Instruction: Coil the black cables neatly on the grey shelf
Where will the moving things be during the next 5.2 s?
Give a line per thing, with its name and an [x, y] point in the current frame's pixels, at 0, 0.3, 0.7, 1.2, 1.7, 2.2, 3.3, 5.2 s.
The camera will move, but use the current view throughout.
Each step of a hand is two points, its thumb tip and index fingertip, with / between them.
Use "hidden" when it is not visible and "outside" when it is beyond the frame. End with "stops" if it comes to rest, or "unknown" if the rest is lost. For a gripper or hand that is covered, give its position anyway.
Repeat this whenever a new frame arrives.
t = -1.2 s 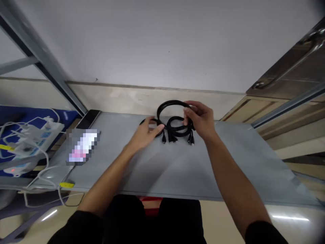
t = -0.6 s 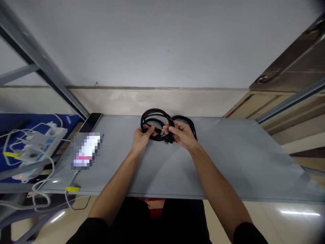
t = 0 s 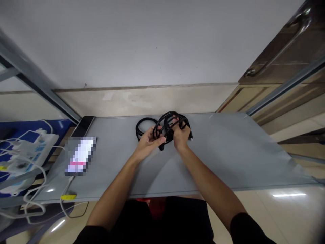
black HDMI cable: [170, 127] [162, 121] [152, 121] [155, 117] [152, 132] [153, 140] [159, 132] [159, 141]
right hand: [173, 118]/[171, 119] [172, 120]/[174, 116] [182, 114]/[181, 116] [198, 112]/[194, 115] [160, 130]/[160, 128] [154, 136]/[158, 130] [170, 119]/[167, 115] [161, 125]/[158, 128]

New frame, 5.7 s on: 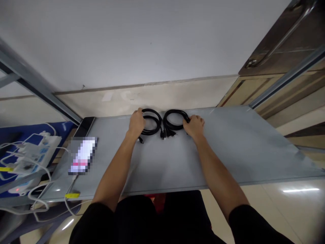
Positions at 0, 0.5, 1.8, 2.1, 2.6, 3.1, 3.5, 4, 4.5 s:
black HDMI cable: [177, 120] [183, 111] [161, 118] [160, 119] [159, 120] [161, 121] [152, 128] [158, 133] [153, 131]
left hand: [140, 116]/[144, 112] [141, 123]/[142, 117] [154, 124]/[156, 128] [154, 125]/[151, 127] [145, 120]/[145, 120] [154, 127]/[144, 118] [140, 121]/[138, 114] [137, 122]/[143, 113] [106, 117]/[122, 121]
right hand: [184, 121]/[188, 120] [194, 109]/[194, 109] [170, 129]/[168, 129] [162, 128]/[165, 129] [156, 124]/[156, 126] [167, 116]/[168, 115] [166, 121]/[162, 121] [193, 108]/[189, 118] [210, 107]/[195, 104]

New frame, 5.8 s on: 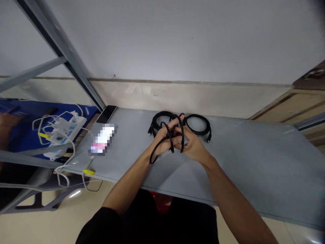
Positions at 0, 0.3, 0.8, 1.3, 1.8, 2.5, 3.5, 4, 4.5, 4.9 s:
black HDMI cable: [168, 136] [171, 143] [184, 113] [177, 128] [174, 135] [167, 119] stops
black HDMI cable: [197, 125] [197, 125] [197, 125] [197, 125] [197, 125] [196, 123] [189, 117] [176, 121] [195, 119] [191, 120]
left hand: [188, 138]/[188, 121] [183, 140]/[186, 132] [163, 116]/[163, 113] [168, 126]/[165, 113] [168, 123]/[172, 117] [159, 110]/[162, 107] [182, 122]/[176, 125] [180, 123]/[176, 130] [185, 126]/[179, 115] [187, 127]/[182, 120]
right hand: [170, 142]/[170, 135] [177, 135]/[180, 138] [205, 118]/[205, 125] [186, 123]/[190, 112] [185, 122]/[181, 124] [204, 127]/[210, 128] [205, 123]/[194, 125] [181, 131]/[176, 133] [204, 114]/[200, 120] [199, 118]/[197, 118]

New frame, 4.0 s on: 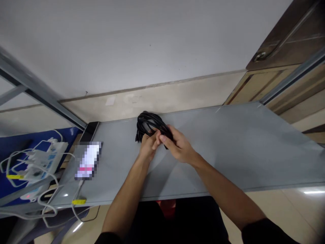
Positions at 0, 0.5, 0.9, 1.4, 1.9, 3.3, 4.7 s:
black HDMI cable: [155, 126] [172, 120] [171, 121] [164, 124] [166, 124] [156, 118] [163, 139]
left hand: [161, 127]/[160, 134] [163, 131]/[158, 120] [166, 130]/[162, 123] [146, 124]/[146, 122] [125, 120]/[124, 122] [135, 122]/[138, 121] [157, 132]/[158, 124]
right hand: [159, 137]/[156, 139] [180, 114]/[178, 119] [177, 117]/[177, 118] [181, 119]/[178, 117] [223, 103]/[214, 103] [186, 110]/[187, 114] [167, 122]/[164, 123]

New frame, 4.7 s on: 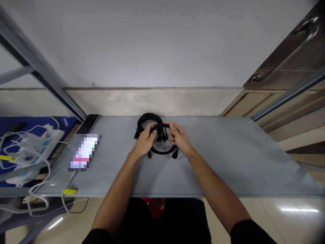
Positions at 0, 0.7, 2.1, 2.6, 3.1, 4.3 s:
black HDMI cable: [149, 124] [150, 125] [160, 117] [170, 121] [158, 126] [164, 126]
black HDMI cable: [163, 139] [187, 128] [186, 125] stops
left hand: [157, 131]/[159, 125] [151, 134]/[148, 125] [160, 130]/[157, 129] [162, 130]/[162, 127] [154, 126]/[150, 126] [155, 125]/[151, 117]
right hand: [169, 123]/[165, 124] [194, 116]/[195, 120] [169, 137]/[164, 129] [169, 128]/[170, 130] [156, 141]/[157, 139] [161, 129]/[161, 129]

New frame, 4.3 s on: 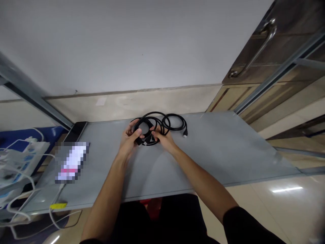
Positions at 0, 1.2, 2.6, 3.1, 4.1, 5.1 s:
black HDMI cable: [151, 128] [142, 129] [140, 141] [141, 148] [147, 128] [153, 142]
left hand: [142, 129]/[139, 121] [129, 123]/[132, 121] [139, 129]/[144, 135] [152, 144]/[157, 133] [140, 131]/[138, 130] [146, 129]/[150, 128]
right hand: [150, 131]/[150, 131] [155, 131]/[154, 131] [156, 134]/[153, 129] [147, 145]/[146, 141] unknown

